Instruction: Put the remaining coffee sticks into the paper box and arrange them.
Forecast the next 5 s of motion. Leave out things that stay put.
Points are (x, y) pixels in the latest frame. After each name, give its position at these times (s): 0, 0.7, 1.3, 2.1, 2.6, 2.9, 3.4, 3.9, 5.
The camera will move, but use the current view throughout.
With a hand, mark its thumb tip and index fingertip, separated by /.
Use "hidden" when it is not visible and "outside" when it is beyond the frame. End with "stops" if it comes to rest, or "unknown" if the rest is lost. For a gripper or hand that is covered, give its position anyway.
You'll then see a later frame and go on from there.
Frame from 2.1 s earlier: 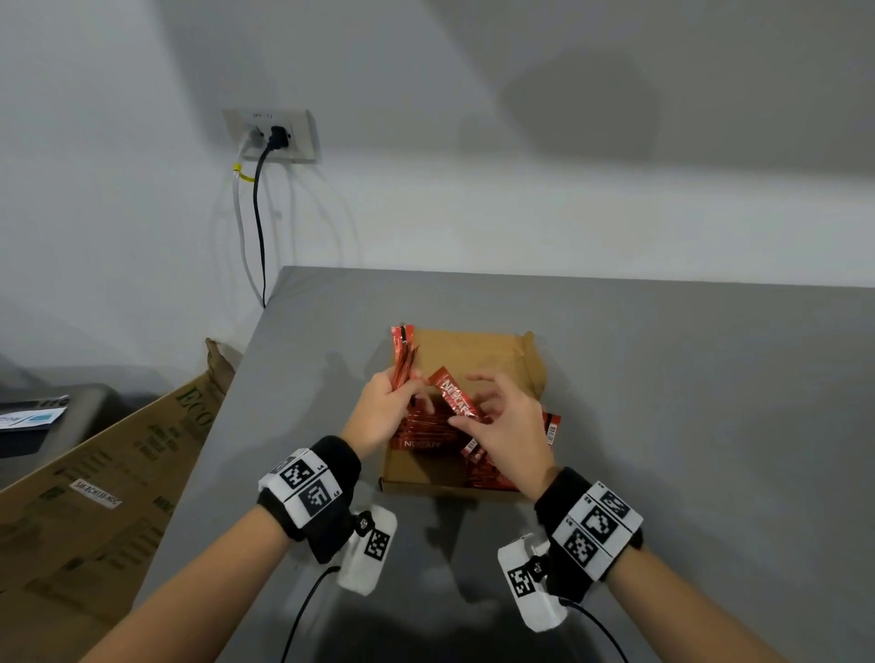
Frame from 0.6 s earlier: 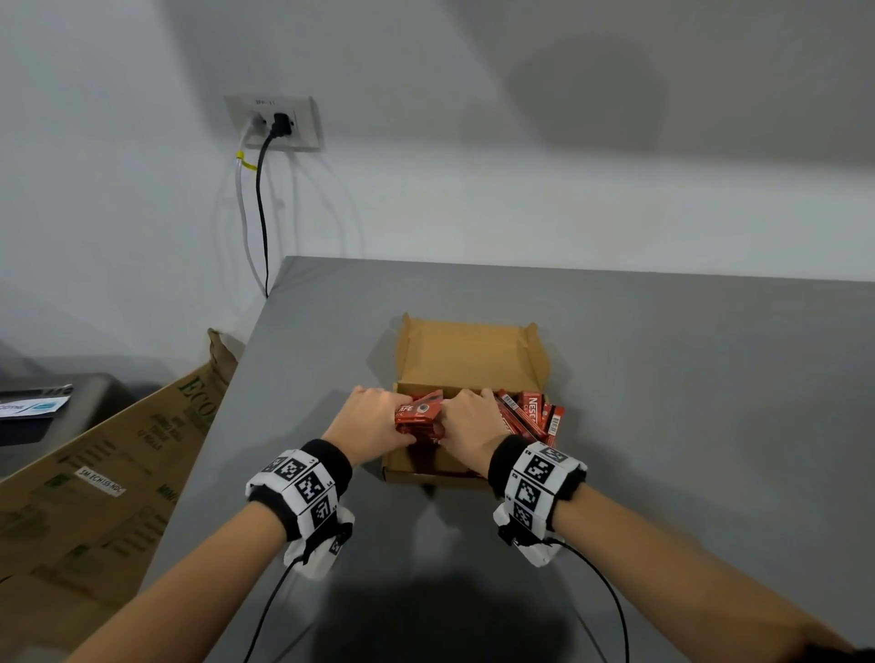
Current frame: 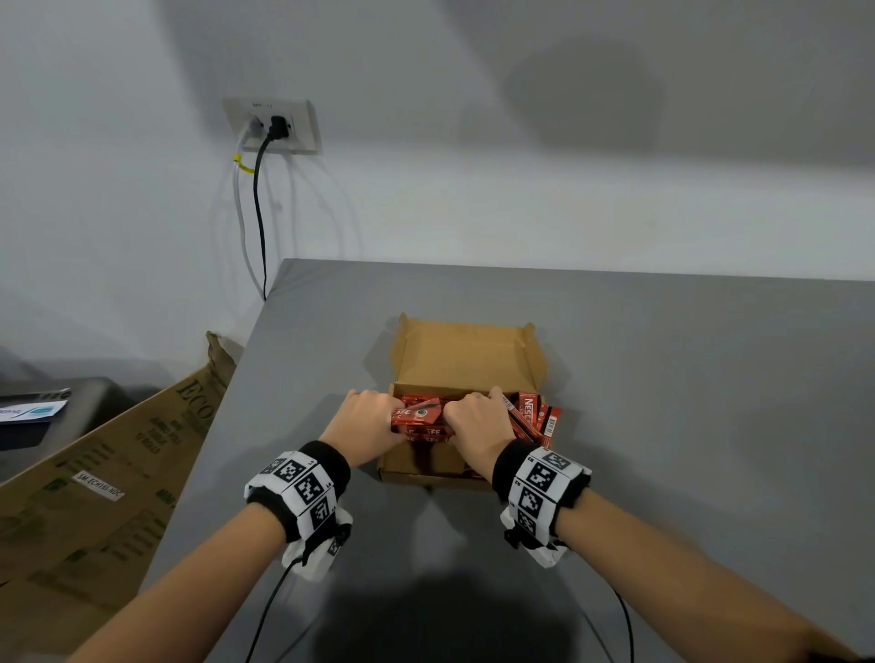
bunch of red coffee sticks: (414, 414) (407, 380) (394, 371) (389, 380) (401, 418) (414, 428) (418, 427) (419, 424) (393, 380)
red Nescafe coffee stick: hidden (421, 382) (450, 372) (434, 412) (422, 431) (423, 443) hidden hidden hidden
left hand: (412, 421)/(395, 431) (424, 391)/(416, 414) (426, 377)/(430, 389) (419, 381)/(424, 383) (409, 439)/(403, 443) (419, 443)/(399, 442) (417, 429)/(413, 415) (417, 433)/(415, 411) (420, 390)/(428, 403)
right hand: (454, 420)/(451, 419) (431, 390)/(426, 370) (451, 368)/(455, 374) (452, 414)/(447, 407) (439, 425)/(428, 429) (443, 440)/(440, 433) (442, 431)/(439, 421) (433, 430)/(430, 404) (447, 393)/(450, 394)

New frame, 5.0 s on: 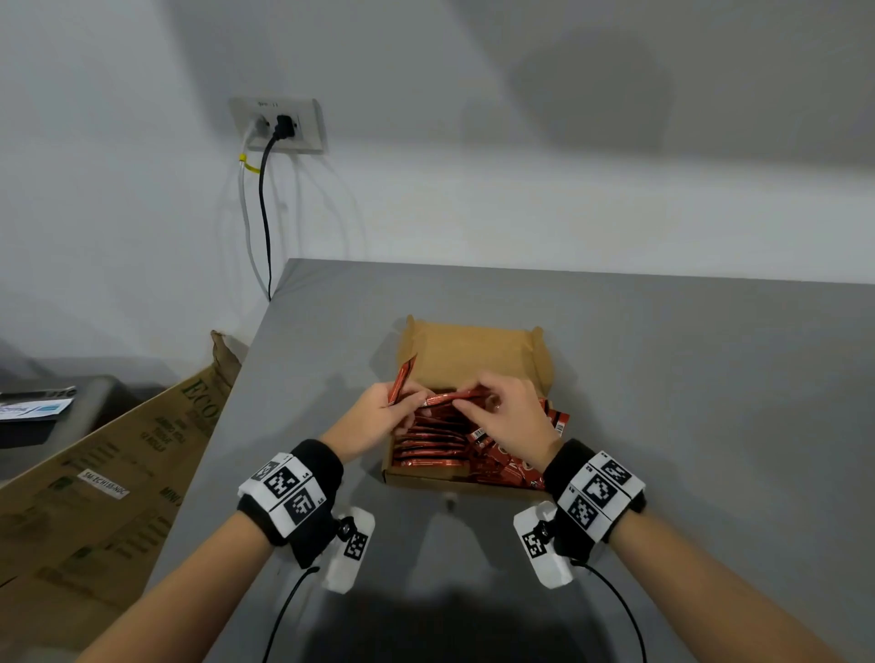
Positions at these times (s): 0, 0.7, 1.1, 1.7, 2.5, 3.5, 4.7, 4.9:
bunch of red coffee sticks: (399, 384) (377, 381) (438, 440) (430, 427) (417, 412) (422, 427) (425, 435) (426, 419)
red Nescafe coffee stick: (453, 396) (441, 410) (483, 389) (450, 451) (421, 446) hidden hidden hidden
left hand: (426, 394)/(434, 408) (420, 399)/(423, 399) (449, 465)/(437, 427) (436, 433)/(426, 420) (421, 421)/(402, 419) (408, 434)/(405, 430) (427, 448)/(418, 431) (411, 433)/(403, 434)
right hand: (454, 398)/(457, 399) (458, 414)/(449, 403) (494, 399)/(490, 396) (466, 450)/(463, 448) (439, 436)/(433, 436) (448, 435)/(451, 427) (457, 442)/(454, 429) (445, 441)/(449, 411)

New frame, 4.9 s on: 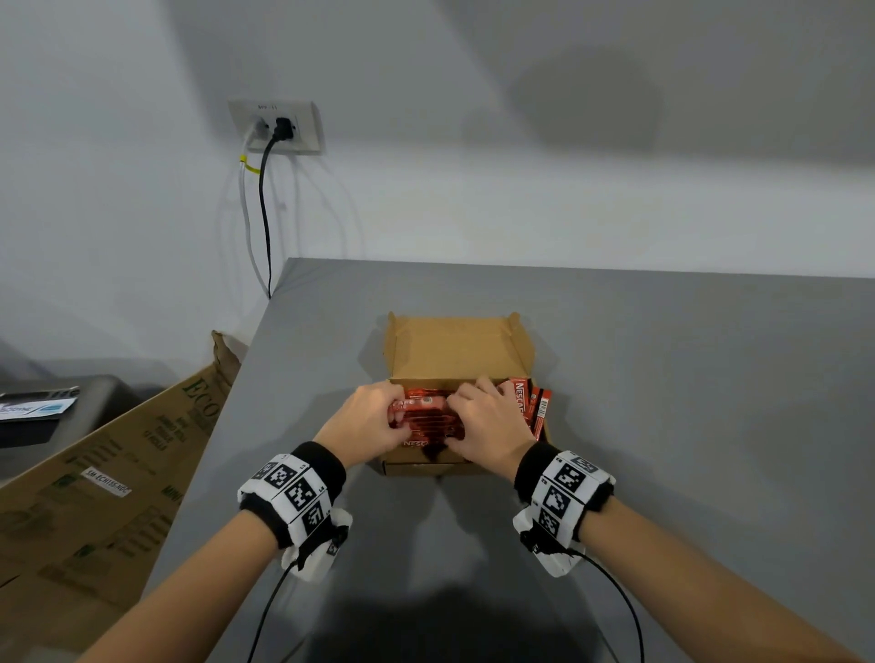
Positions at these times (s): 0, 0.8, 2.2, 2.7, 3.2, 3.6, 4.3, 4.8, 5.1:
red Nescafe coffee stick: hidden hidden hidden hidden (486, 408) (469, 394) (446, 383) (427, 407) (409, 423)
left hand: (408, 421)/(400, 421) (413, 393)/(414, 397) (413, 435)/(413, 438) (415, 439)/(413, 428) (453, 422)/(455, 423) (452, 383)/(452, 349) (425, 359)/(422, 354) (412, 398)/(414, 398) (412, 432)/(403, 435)
right hand: (441, 429)/(445, 401) (473, 377)/(453, 373) (442, 433)/(443, 432) (457, 390)/(471, 392) (479, 410)/(498, 407) (462, 395)/(464, 387) (452, 375)/(445, 372) (445, 411)/(438, 402) (434, 431)/(434, 423)

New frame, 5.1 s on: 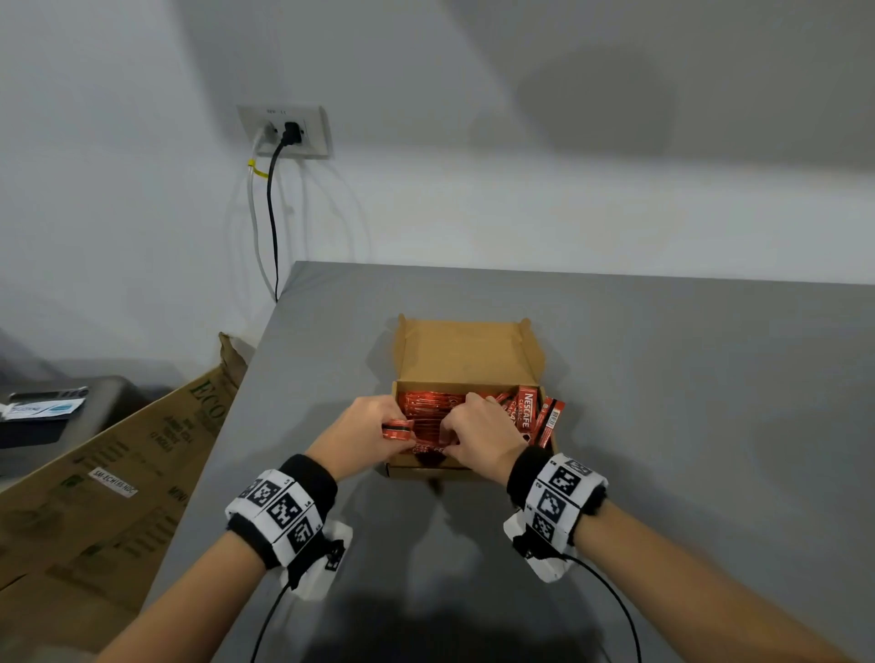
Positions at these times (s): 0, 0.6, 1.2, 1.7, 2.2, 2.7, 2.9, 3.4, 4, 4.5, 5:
red Nescafe coffee stick: hidden hidden hidden (488, 412) (427, 386) (434, 375) (416, 367) (396, 370) (429, 387) stops
red Nescafe coffee stick: hidden hidden hidden hidden (487, 409) (455, 404) (476, 384) (467, 362) (445, 383) (467, 357) (461, 399)
left hand: (418, 440)/(408, 442) (411, 434)/(409, 419) (440, 454)/(421, 431) (441, 447)/(418, 427) (430, 389)/(440, 391) (451, 387)/(457, 381) (435, 367)/(441, 376) (398, 360)/(424, 358) (414, 368)/(435, 386) (421, 377)/(428, 357) (400, 353)/(443, 381)
right hand: (439, 439)/(439, 431) (426, 434)/(426, 398) (446, 459)/(445, 442) (494, 377)/(488, 374) (476, 412)/(474, 409) (433, 414)/(440, 413) (453, 377)/(456, 356) (462, 370)/(452, 365) (447, 393)/(465, 392) (466, 372)/(476, 373) (472, 391)/(457, 384)

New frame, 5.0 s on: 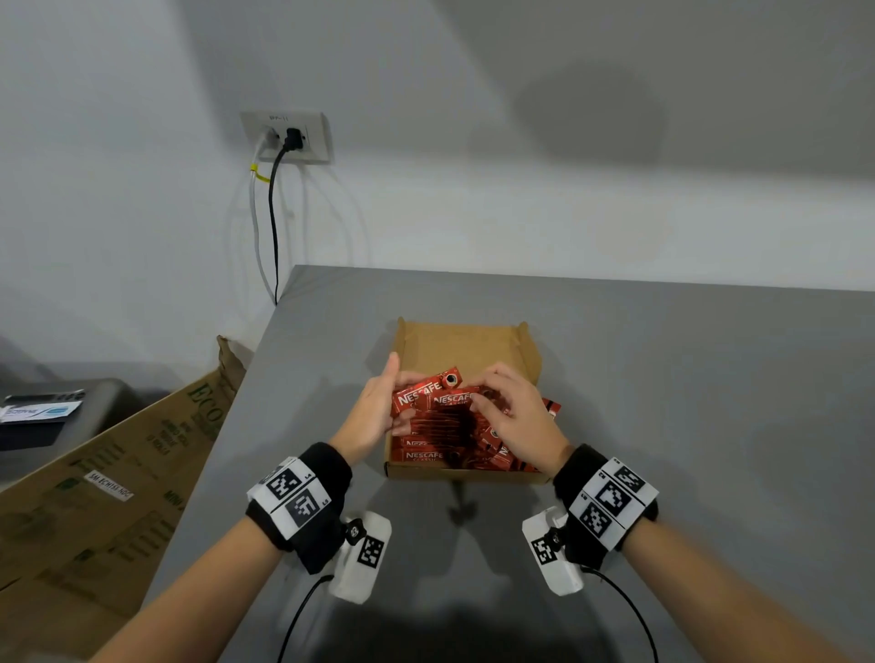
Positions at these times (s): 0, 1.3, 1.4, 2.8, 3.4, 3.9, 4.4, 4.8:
red Nescafe coffee stick: (427, 390) (430, 454) (429, 455) hidden hidden hidden hidden hidden
red Nescafe coffee stick: (459, 399) (434, 461) (433, 462) (432, 460) (432, 460) (432, 460) hidden hidden
red Nescafe coffee stick: hidden (545, 426) (545, 426) hidden (538, 428) (534, 391) (452, 401) (443, 395)
red Nescafe coffee stick: hidden hidden hidden hidden (515, 430) (515, 430) (514, 419) (526, 394)
left hand: (399, 354)/(442, 382) (419, 459)/(419, 451) (416, 457)/(414, 451) (414, 450)/(419, 434) (421, 453)/(415, 445) (445, 429)/(447, 405) (454, 411)/(455, 400) (446, 405)/(442, 403)
right hand: (470, 391)/(455, 385) (442, 452)/(447, 446) (441, 452)/(446, 445) (473, 407)/(483, 400) (524, 411)/(540, 392) (537, 363)/(540, 364) (506, 403)/(535, 412) (518, 387)/(534, 399)

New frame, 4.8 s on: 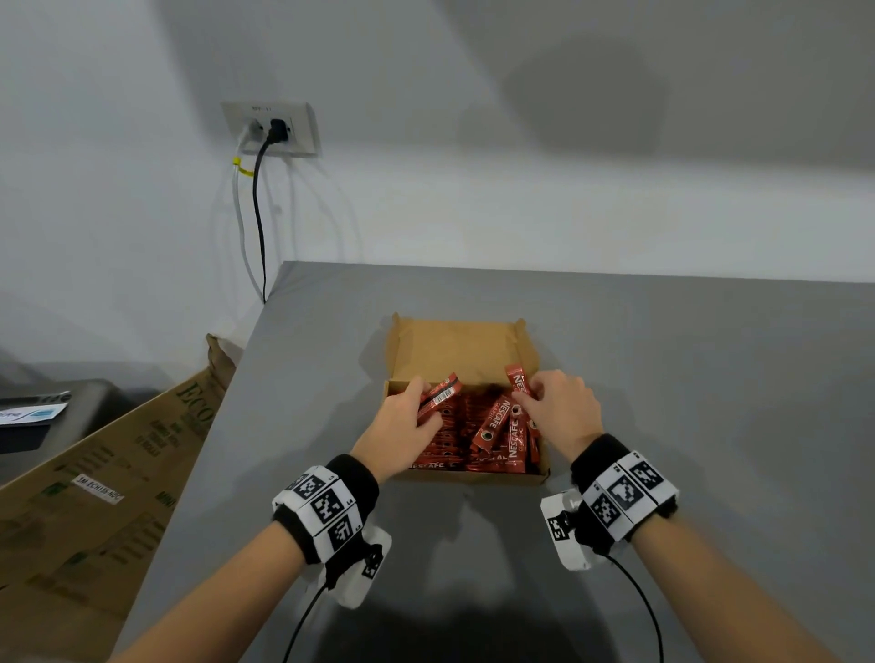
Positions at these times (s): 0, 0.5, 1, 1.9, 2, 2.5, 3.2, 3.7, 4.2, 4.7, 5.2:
red Nescafe coffee stick: (436, 398) (439, 396) (396, 378) (389, 422) (393, 427) (412, 438) (415, 443) (422, 393) (428, 413) (424, 427) (422, 434)
red Nescafe coffee stick: (521, 394) (466, 391) (443, 376) (417, 455) (417, 461) hidden hidden hidden hidden hidden hidden
left hand: (439, 408)/(435, 405) (453, 390)/(455, 367) (415, 366)/(409, 380) (407, 444)/(407, 443) (404, 453)/(404, 452) (410, 453)/(399, 442) (415, 456)/(402, 448) (420, 421)/(430, 396) (416, 390)/(416, 394) (394, 402)/(394, 418) (410, 445)/(407, 421)
right hand: (513, 387)/(529, 399) (462, 389)/(465, 405) (468, 382)/(459, 365) (432, 452)/(427, 447) (435, 450)/(427, 449) (438, 449)/(441, 447) (434, 455)/(428, 441) (418, 407)/(423, 406) (426, 406)/(432, 392) (439, 434)/(433, 424) (438, 434)/(434, 430)

